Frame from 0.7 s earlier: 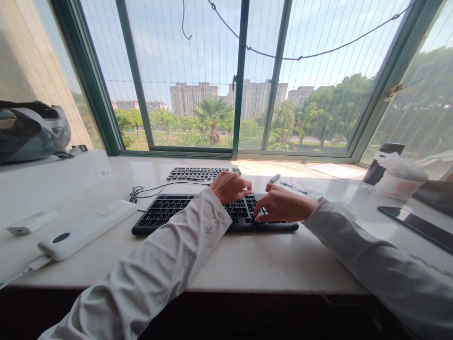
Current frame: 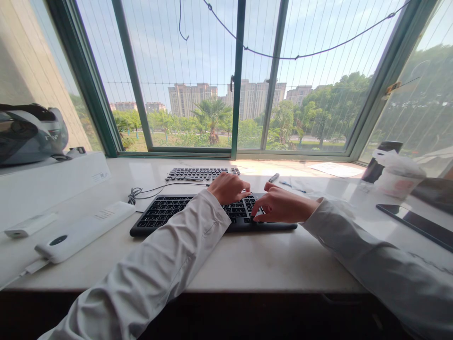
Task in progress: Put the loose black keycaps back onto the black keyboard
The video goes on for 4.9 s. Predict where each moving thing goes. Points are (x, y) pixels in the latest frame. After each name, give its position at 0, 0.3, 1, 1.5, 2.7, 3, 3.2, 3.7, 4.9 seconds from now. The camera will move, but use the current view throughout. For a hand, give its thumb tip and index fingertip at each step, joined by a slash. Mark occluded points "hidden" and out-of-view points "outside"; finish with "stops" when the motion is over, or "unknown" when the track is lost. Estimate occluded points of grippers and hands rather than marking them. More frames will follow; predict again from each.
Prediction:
left hand: (250, 194)/(246, 191) (252, 195)/(247, 193) (256, 218)/(247, 216) (254, 221)/(248, 218) (254, 222)/(247, 219) (253, 221)/(247, 219) (253, 221)/(246, 219) (248, 202)/(242, 202) (233, 194)/(228, 193)
right hand: (255, 220)/(253, 218) (255, 220)/(253, 218) (255, 219)/(255, 221) (256, 220)/(255, 219) (257, 223)/(273, 227) (258, 221)/(275, 226) (258, 223)/(273, 229) (261, 221)/(256, 220) (257, 192)/(257, 193)

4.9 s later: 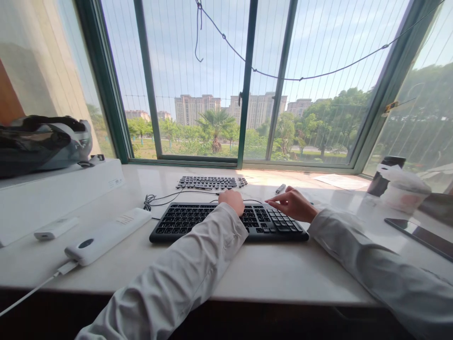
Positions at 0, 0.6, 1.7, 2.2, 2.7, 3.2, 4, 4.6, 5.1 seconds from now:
black keycap: hidden (240, 181) (251, 183) (261, 207) (263, 205) (266, 207) (265, 223) stops
left hand: (243, 204)/(238, 202) (235, 199)/(234, 198) (239, 196)/(236, 193) (262, 205)/(256, 210) (265, 208)/(264, 207) (267, 210)/(265, 209) (266, 224)/(263, 220) stops
right hand: (268, 202)/(267, 203) (241, 186)/(241, 183) (251, 184)/(253, 185) (263, 211)/(265, 209) (264, 207)/(264, 205) (269, 210)/(265, 213) (266, 224)/(266, 225) stops

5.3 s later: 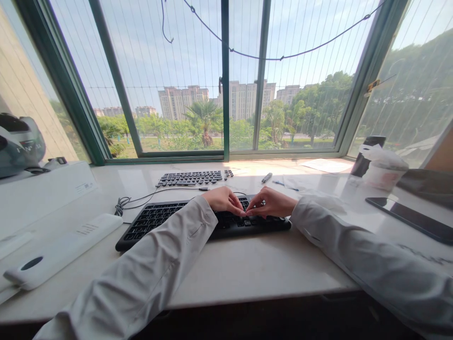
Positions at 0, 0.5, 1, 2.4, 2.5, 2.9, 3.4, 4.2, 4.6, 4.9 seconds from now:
left hand: (246, 218)/(243, 214) (244, 217)/(242, 214) (246, 216)/(243, 214) (246, 221)/(235, 210) (246, 220)/(233, 209) (246, 219)/(233, 207) (247, 217)/(232, 205) (226, 198)/(225, 195) (214, 193)/(216, 189) (212, 191)/(213, 186)
right hand: (249, 215)/(248, 216) (246, 219)/(247, 217) (247, 217)/(249, 216) (246, 217)/(249, 217) (246, 218)/(249, 217) (247, 217)/(249, 218) (247, 212)/(250, 212) (246, 219)/(249, 217) (249, 213)/(250, 211) (235, 188)/(238, 188)

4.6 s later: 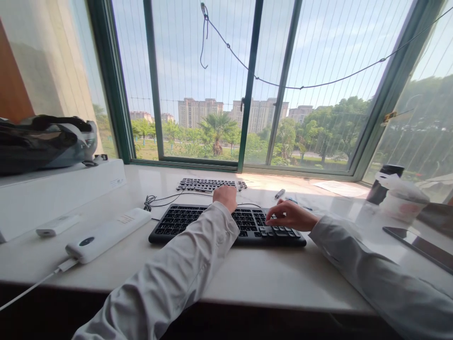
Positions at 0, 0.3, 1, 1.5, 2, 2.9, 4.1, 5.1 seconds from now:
black keycap: hidden hidden (241, 185) (257, 207) (265, 207) (264, 203) (261, 219) (261, 222)
left hand: (232, 202)/(234, 198) (230, 199)/(230, 195) (234, 198)/(234, 194) (258, 204)/(254, 207) (268, 210)/(263, 209) (268, 206)/(266, 198) (264, 220)/(263, 217) (263, 235)/(262, 229)
right hand: (266, 225)/(266, 223) (251, 199)/(253, 200) (240, 190)/(242, 188) (259, 207)/(261, 208) (266, 206)/(268, 214) (267, 204)/(261, 202) (262, 218)/(263, 217) (263, 221)/(267, 227)

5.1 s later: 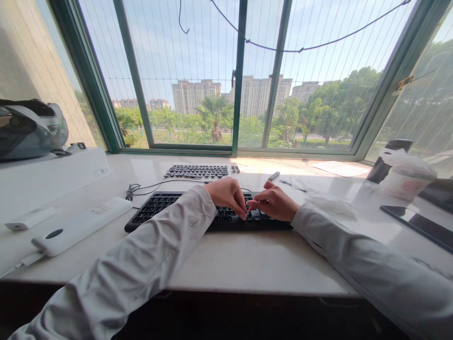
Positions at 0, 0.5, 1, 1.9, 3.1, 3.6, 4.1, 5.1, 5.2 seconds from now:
black keycap: (247, 207) (246, 215) (245, 215) (245, 216) hidden hidden hidden hidden hidden
left hand: (247, 220)/(247, 214) (246, 222)/(247, 215) (245, 218)/(244, 213) (245, 225)/(238, 208) (241, 198)/(231, 191) (238, 195)/(233, 191) (243, 187)/(232, 190) (225, 188)/(223, 186) (225, 189)/(224, 186)
right hand: (248, 205)/(254, 212) (247, 217)/(248, 215) (245, 217)/(243, 214) (251, 222)/(252, 226) (254, 219)/(256, 225) (253, 222)/(260, 225) (251, 207)/(251, 213) (244, 174)/(247, 174) (241, 173)/(243, 172)

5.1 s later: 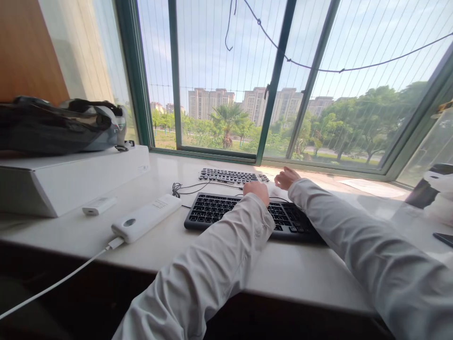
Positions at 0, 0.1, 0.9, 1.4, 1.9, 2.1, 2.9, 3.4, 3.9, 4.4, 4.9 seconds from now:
black keycap: hidden hidden (268, 177) (293, 189) (300, 198) (299, 198) (308, 200) (305, 205) (300, 216) stops
left hand: (266, 196)/(262, 194) (267, 196)/(263, 194) (270, 196)/(265, 192) (278, 191)/(270, 192) (305, 204)/(299, 197) (303, 204)/(299, 198) (311, 206)/(307, 202) (306, 207)/(304, 206) (298, 215)/(300, 220) (296, 216)/(299, 219) (294, 214)/(299, 220)
right hand: (276, 184)/(278, 184) (272, 182)/(274, 181) (268, 176)/(271, 181) (298, 191)/(295, 190) (304, 199)/(301, 197) (305, 199)/(301, 198) (311, 203)/(302, 200) (308, 207)/(303, 203) (304, 218)/(299, 216) stops

